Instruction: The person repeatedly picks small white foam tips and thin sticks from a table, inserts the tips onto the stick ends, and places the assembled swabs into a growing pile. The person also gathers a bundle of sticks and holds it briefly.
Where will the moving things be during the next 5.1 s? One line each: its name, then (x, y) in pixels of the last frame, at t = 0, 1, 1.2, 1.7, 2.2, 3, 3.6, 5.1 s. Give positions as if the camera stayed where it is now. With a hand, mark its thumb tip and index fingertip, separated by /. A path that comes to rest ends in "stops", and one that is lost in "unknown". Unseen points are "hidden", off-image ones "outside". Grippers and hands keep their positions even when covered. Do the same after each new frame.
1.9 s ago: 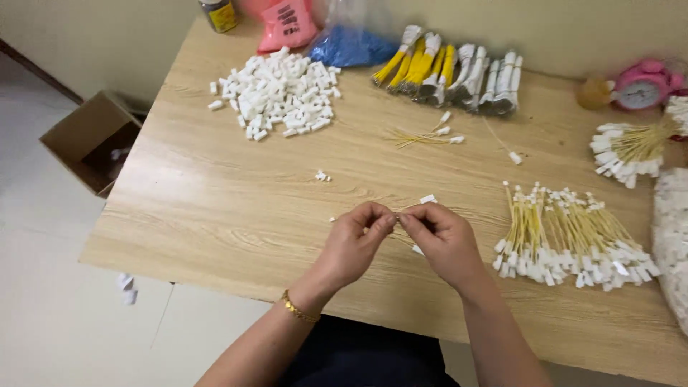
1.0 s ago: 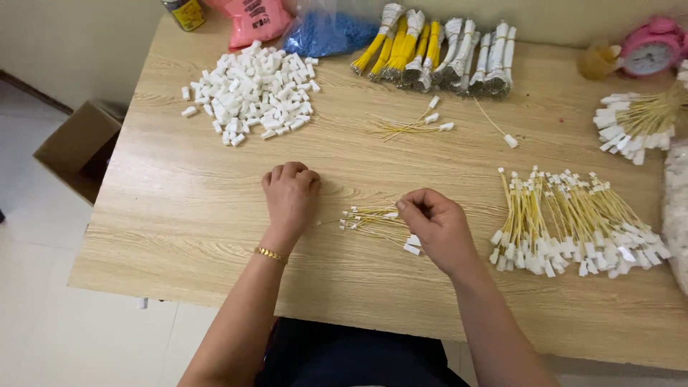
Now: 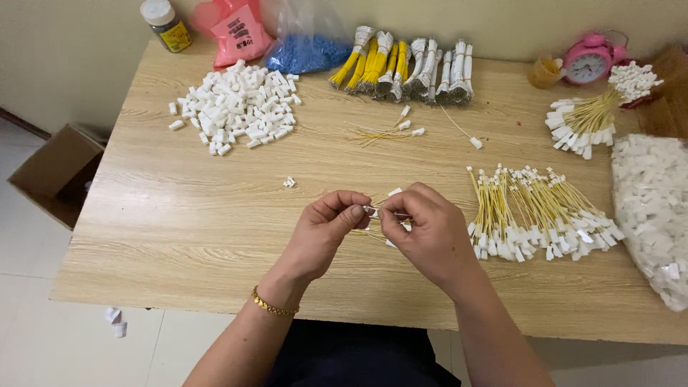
thin yellow wire with white tip: (400, 213) (399, 209) (400, 209) (401, 206) (373, 196) hidden hidden hidden
thin yellow wire with white tip: (381, 131) (381, 131) (381, 131) (381, 131) (381, 131) (402, 170) (378, 193) (390, 200)
left hand: (360, 207)/(366, 200) (355, 199)/(361, 193) (356, 199)/(361, 193) (360, 199)/(365, 193) (352, 198)/(353, 194) (406, 177)/(400, 146) (358, 198)/(359, 198) (300, 172)/(298, 168)
right hand: (381, 211)/(384, 215) (378, 208)/(380, 209) (379, 207)/(380, 208) (383, 201)/(382, 201) (394, 176)/(394, 172) (411, 172)/(405, 164) (404, 189)/(400, 179) (374, 202)/(375, 200)

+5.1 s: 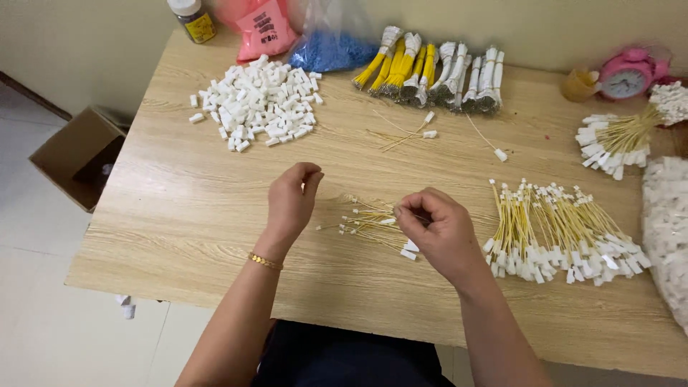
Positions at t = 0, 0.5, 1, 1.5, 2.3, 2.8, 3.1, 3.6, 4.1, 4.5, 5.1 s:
thin yellow wire with white tip: (415, 213) (419, 225) (429, 235) (426, 232) (430, 228) (434, 228) (427, 224) (428, 208) (430, 215) stops
left hand: (321, 174)/(319, 170) (379, 219)/(380, 207) (380, 220)/(384, 209) (383, 220)/(384, 210) (380, 211)/(385, 205) (383, 213)/(389, 205) (383, 211)/(388, 205) (384, 197)/(388, 193) (384, 204)/(390, 200) (386, 205)/(391, 199) (390, 207)/(392, 202)
right hand: (398, 214)/(400, 212) (398, 222)/(403, 226) (418, 223)/(415, 235) (415, 222)/(410, 233) (412, 222)/(413, 225) (421, 217)/(419, 227) (417, 213)/(414, 225) (412, 200)/(411, 205) (415, 210)/(417, 214) stops

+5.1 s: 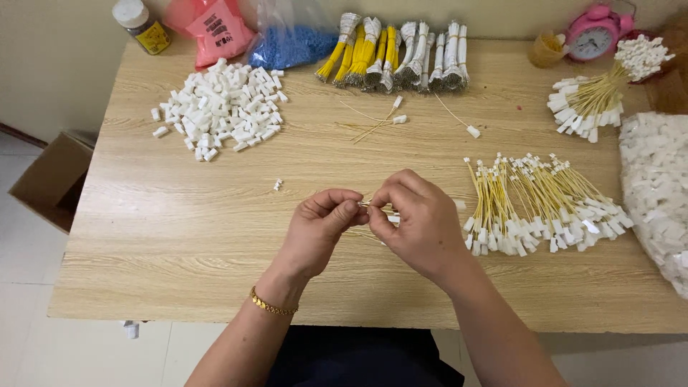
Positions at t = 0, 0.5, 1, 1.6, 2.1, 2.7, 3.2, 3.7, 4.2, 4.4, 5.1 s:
thin yellow wire with white tip: (391, 209) (362, 202) hidden hidden hidden hidden hidden hidden hidden hidden hidden
thin yellow wire with white tip: (370, 124) (370, 124) (378, 122) (370, 205) (362, 221) (373, 198) (377, 204) (377, 223) (381, 220) (381, 221) (374, 222)
tiny white connector: hidden hidden hidden hidden hidden hidden (310, 218) (341, 203) (347, 210) (349, 212) (349, 216)
left hand: (355, 203)/(358, 197) (351, 205)/(352, 202) (330, 191)/(334, 184) (365, 204)/(362, 198) (356, 219)/(355, 222) (304, 230)/(307, 223) (312, 226)/(309, 218) (340, 207)/(339, 194) (344, 215)/(344, 203) (346, 216)/(345, 205) (351, 217)/(352, 206)
right hand: (375, 203)/(378, 212) (378, 180)/(379, 176) (394, 125)/(398, 122) (399, 208)/(394, 199) (366, 218)/(364, 216) (360, 202)/(362, 200) (363, 210)/(363, 207) (361, 217)/(360, 219) (358, 218)/(361, 224) (360, 219)/(365, 228) (351, 219)/(360, 231)

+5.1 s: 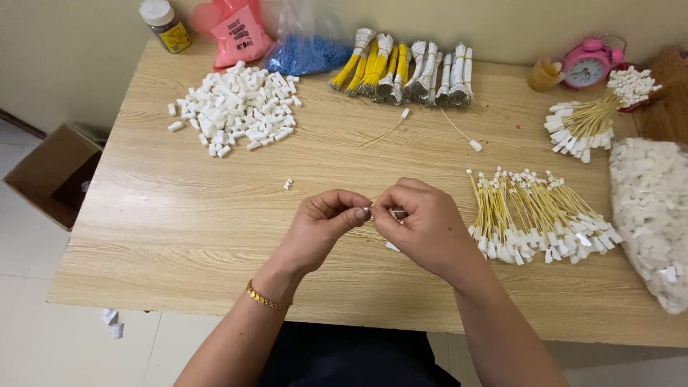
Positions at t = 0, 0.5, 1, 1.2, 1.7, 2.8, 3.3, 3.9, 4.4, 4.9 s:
thin yellow wire with white tip: (396, 213) (383, 202) (395, 203) (396, 203) (395, 202) hidden hidden hidden hidden hidden
thin yellow wire with white tip: (387, 132) (387, 132) (387, 132) (387, 132) (387, 132) (409, 107) (388, 145) (367, 199) (361, 208) (384, 190)
tiny white connector: (365, 211) (354, 195) (362, 201) (364, 201) (366, 201) hidden hidden hidden hidden hidden
left hand: (368, 211)/(368, 202) (348, 200)/(352, 191) (357, 205)/(360, 195) (359, 205)/(362, 197) (363, 205)/(364, 195) (337, 190)/(339, 184) (386, 159)/(380, 137) (321, 201)/(324, 200) (355, 215)/(357, 213) (292, 189)/(278, 176)
right hand: (374, 209)/(380, 221) (390, 204)/(377, 208) (376, 203)/(384, 207) (380, 199)/(385, 205) (379, 197)/(388, 204) (411, 109)/(409, 110) (396, 150)/(397, 143) (423, 197)/(420, 187) (361, 216)/(357, 212) (379, 198)/(378, 200)

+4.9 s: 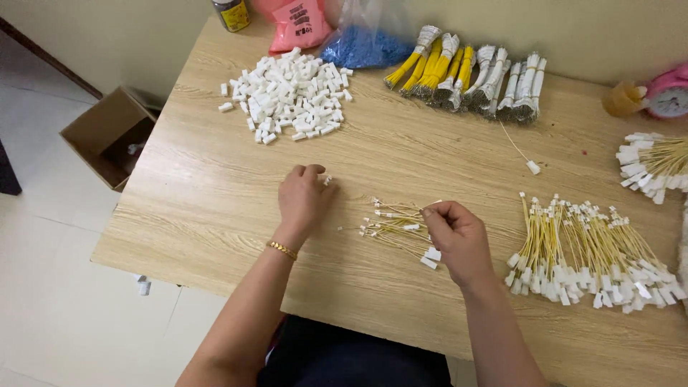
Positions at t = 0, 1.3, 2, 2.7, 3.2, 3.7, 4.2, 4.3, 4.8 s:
thin yellow wire with white tip: (439, 210) (456, 236) (455, 235) (459, 239) (456, 236) (463, 236) (450, 230) (440, 231) hidden
tiny white connector: (326, 177) (416, 219) (417, 219) (423, 225) (420, 214) (425, 220) hidden hidden hidden
left hand: (333, 187)/(321, 171) (410, 218)/(421, 208) (410, 217)/(421, 210) (416, 221)/(427, 213) (413, 209)/(423, 206) (419, 217)/(428, 212) (418, 218)/(424, 211) (413, 220)/(418, 212) (396, 207)/(400, 207)
right hand: (427, 214)/(426, 215) (448, 234)/(447, 241) (447, 233)/(447, 240) (445, 235)/(447, 241) (454, 242)/(447, 239) (453, 232)/(454, 236) (438, 225)/(441, 230) (428, 224)/(430, 229) (453, 179)/(458, 161)

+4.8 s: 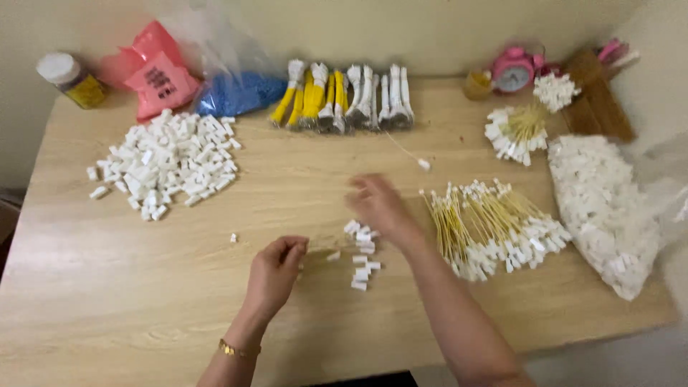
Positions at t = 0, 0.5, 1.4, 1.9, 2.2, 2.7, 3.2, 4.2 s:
yellow wire bundle with white wrapped end: (288, 94) (288, 94) (290, 89) (306, 108) (288, 152) (293, 244) (303, 246) (305, 232)
left hand: (303, 248)/(309, 245) (290, 223)/(293, 214) (283, 108)/(278, 107) (311, 139)/(316, 129) (310, 187)/(319, 171) (301, 251)/(295, 228) (313, 245)/(314, 222) (307, 245)/(299, 211)
right hand: (348, 204)/(349, 185) (361, 120)/(360, 116) (325, 111)/(323, 105) (322, 118)/(319, 116) (315, 175)/(307, 161) (301, 253)/(296, 242) (316, 248)/(317, 242) (313, 238)/(315, 242)

